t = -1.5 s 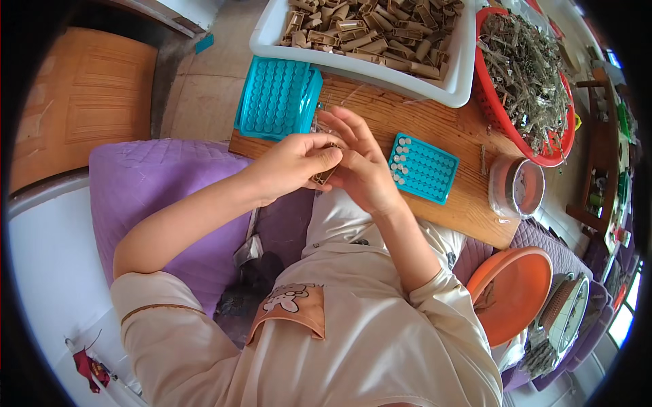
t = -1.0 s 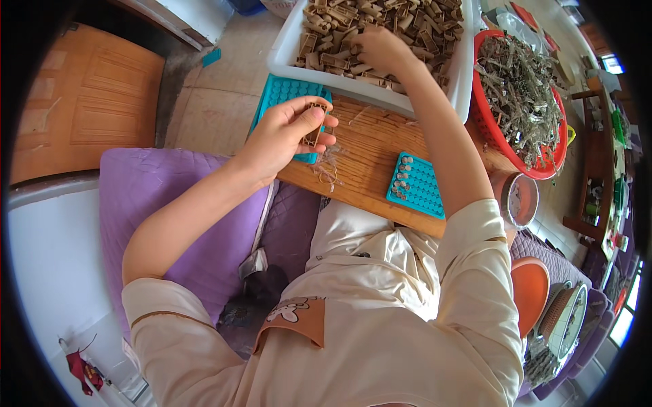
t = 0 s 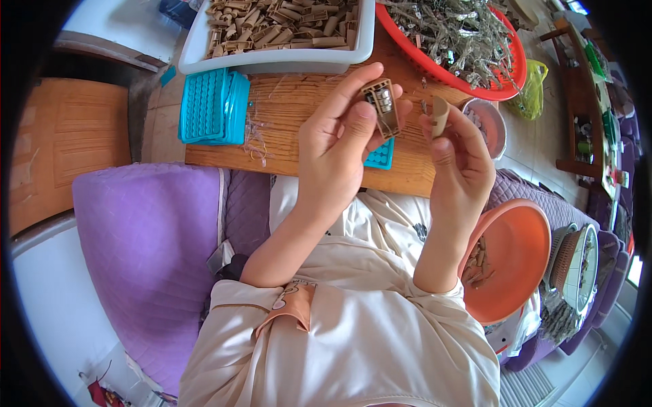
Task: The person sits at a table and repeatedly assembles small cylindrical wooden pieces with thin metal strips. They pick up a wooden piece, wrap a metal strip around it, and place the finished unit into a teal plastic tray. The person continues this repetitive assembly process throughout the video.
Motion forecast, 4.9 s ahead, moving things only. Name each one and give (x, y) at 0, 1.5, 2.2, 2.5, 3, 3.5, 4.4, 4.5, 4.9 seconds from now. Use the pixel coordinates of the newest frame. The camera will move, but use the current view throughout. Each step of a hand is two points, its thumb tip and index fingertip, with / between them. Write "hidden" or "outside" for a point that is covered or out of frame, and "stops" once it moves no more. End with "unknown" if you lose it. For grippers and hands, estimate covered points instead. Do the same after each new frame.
brown half-shell casing with batteries: (382, 108) (337, 130) (393, 160) (391, 173) (382, 173) (372, 175) (401, 152) (407, 151) (423, 192)
brown half-shell cover: (437, 116) (343, 130) (397, 160) (393, 174) (385, 174) (375, 176) (404, 152) (411, 151) (426, 192)
left hand: (370, 101)/(375, 67) (347, 134)/(350, 114) (391, 151)/(405, 136) (387, 159)/(408, 150) (384, 159)/(397, 152) (375, 161)/(388, 160) (405, 162)/(405, 143) (421, 169)/(414, 142) (422, 203)/(407, 184)
right hand: (433, 136)/(440, 106) (474, 126)/(479, 119) (439, 166)/(452, 161) (416, 174)/(429, 173) (406, 173)/(416, 170) (389, 168)/(394, 165) (399, 166)/(415, 147) (402, 181)/(425, 153) (423, 197)/(433, 176)

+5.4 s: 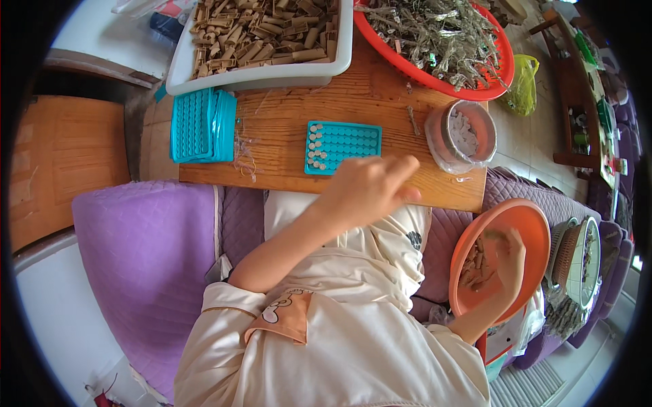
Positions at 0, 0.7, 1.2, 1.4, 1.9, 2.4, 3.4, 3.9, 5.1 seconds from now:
brown half-shell casing: hidden hidden hidden hidden hidden hidden (385, 152) (370, 154) (351, 161)
small circuit board with silver wire bundle: hidden hidden hidden hidden (433, 137) (393, 136) (407, 153) (388, 161) (350, 158)
left hand: (419, 193)/(409, 168) (403, 22)/(393, 10) (409, 54)/(395, 46) (427, 36)/(409, 30) (422, 90)/(431, 112) (360, 82)/(354, 86) (409, 151)/(405, 143) (358, 140)/(383, 141) (344, 159)/(351, 134)
right hand: (497, 245)/(497, 230) (478, 223)/(481, 205) (443, 211)/(443, 195) (442, 215)/(442, 199) (442, 151)/(457, 129) (402, 134)/(398, 122) (408, 160)/(418, 159) (392, 170)/(398, 166) (372, 176)/(378, 165)

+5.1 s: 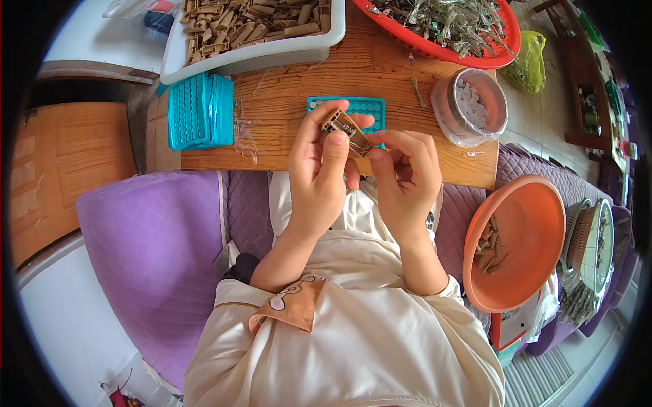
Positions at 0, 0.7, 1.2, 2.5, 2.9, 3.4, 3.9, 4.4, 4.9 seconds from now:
brown half-shell casing: (347, 133) (324, 139) (307, 162) (292, 165) (302, 167) (311, 161) (291, 160) (312, 165) (324, 166)
small circuit board with silver wire bundle: (346, 130) (320, 135) (306, 158) (289, 156) (299, 158) (308, 152) (289, 150) (309, 153) (322, 160)
silver button battery: hidden hidden hidden (328, 143) (308, 149) (310, 153) hidden hidden hidden
silver button battery: hidden hidden hidden hidden hidden hidden (321, 141) (311, 155) hidden
left hand: (339, 130)/(346, 105) (309, 135)/(319, 113) (305, 162)/(304, 142) (287, 160)/(293, 145) (298, 164)/(305, 147) (311, 160)/(317, 144) (288, 151)/(296, 139) (313, 158)/(317, 144) (330, 167)/(332, 155)
right hand: (373, 150)/(378, 136) (347, 154)/(350, 114) (321, 163)/(315, 146) (333, 129)/(332, 121) (317, 149)/(317, 144) (321, 158)/(316, 155) (333, 144)/(327, 133) (321, 155)/(320, 148) (331, 162)/(319, 137)

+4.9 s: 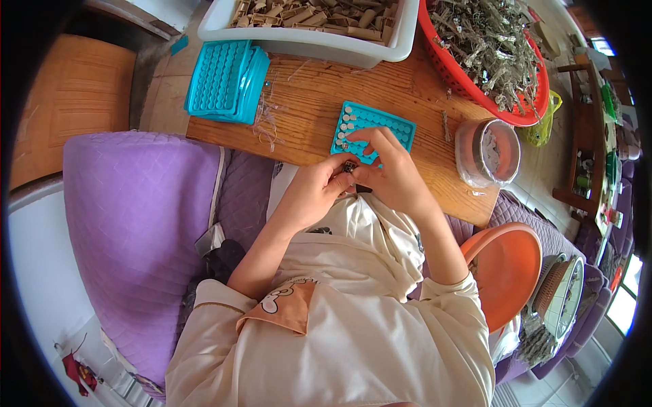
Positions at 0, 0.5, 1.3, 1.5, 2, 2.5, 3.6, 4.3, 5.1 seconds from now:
brown half-shell casing: (348, 173) (319, 172) (333, 177) (341, 169) (380, 152) (446, 123) (455, 134) (425, 130) (391, 133)
brown half-shell cover: hidden hidden hidden (392, 42) (442, 90) (488, 145) (456, 139) (431, 132) (396, 135)
small circuit board with silver wire bundle: (348, 167) (323, 159) (352, 150) (359, 148) (379, 143) (443, 114) hidden hidden (419, 149)
left hand: (354, 175)/(357, 164) (325, 162)/(335, 154) (337, 176)/(345, 163) (344, 160)/(351, 147) (370, 141)/(382, 124) (438, 116)/(441, 88) (460, 146)/(458, 119) (440, 137)/(446, 128) (389, 112)/(409, 122)
right hand: (358, 171)/(354, 144) (325, 75)/(318, 57) (367, 3)/outside (407, 49)/(407, 40) (444, 110)/(451, 93) (478, 161)/(486, 141) (443, 156)/(461, 140) (410, 153)/(421, 131) (492, 140)/(492, 135)

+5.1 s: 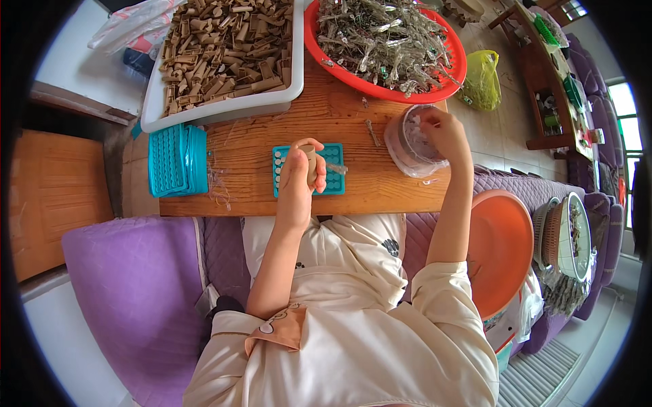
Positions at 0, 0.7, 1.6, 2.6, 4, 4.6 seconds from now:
brown half-shell casing: (306, 164) (306, 166) (332, 187) (352, 184) (361, 189) (456, 202)
brown half-shell cover: (311, 164) (310, 166) (336, 187) (357, 184) (365, 188) (459, 201)
small circuit board with silver wire bundle: (335, 168) (339, 172) (366, 199) hidden hidden hidden
left hand: (295, 148)/(320, 147) (293, 149)/(320, 148) (358, 186)/(354, 185) (342, 178)/(361, 160) (362, 173)/(373, 168) (391, 199)/(392, 177)
right hand: (424, 126)/(422, 121) (447, 126)/(443, 109) (365, 184)/(368, 167) (377, 185)/(384, 180) (376, 179)/(380, 176) (467, 204)/(467, 194)

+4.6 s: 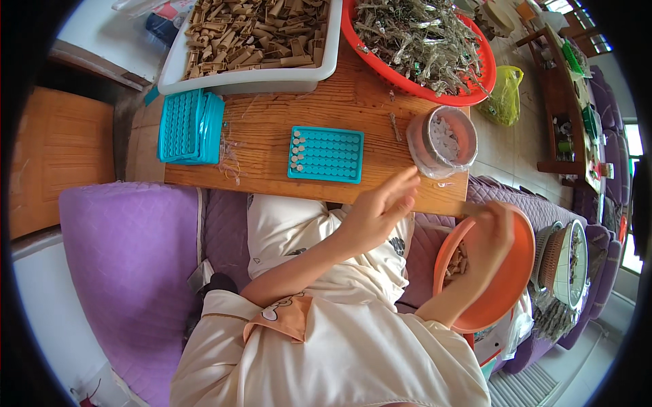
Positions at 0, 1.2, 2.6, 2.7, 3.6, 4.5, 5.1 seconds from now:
small circuit board with silver wire bundle: (395, 126) (384, 107) (371, 136) (368, 136) (370, 138) (382, 153) (376, 150)
left hand: (412, 196)/(414, 174) (319, 49)/(318, 41) (376, 141)/(362, 131) (373, 141)/(359, 131) (376, 147)/(363, 133) (387, 163)/(373, 145) (363, 135)/(362, 113)
right hand: (481, 214)/(482, 204) (383, 109)/(384, 94) (380, 142)/(384, 134) (377, 143)/(380, 133) (378, 151)/(380, 137) (383, 161)/(390, 145) (380, 157)/(389, 147)

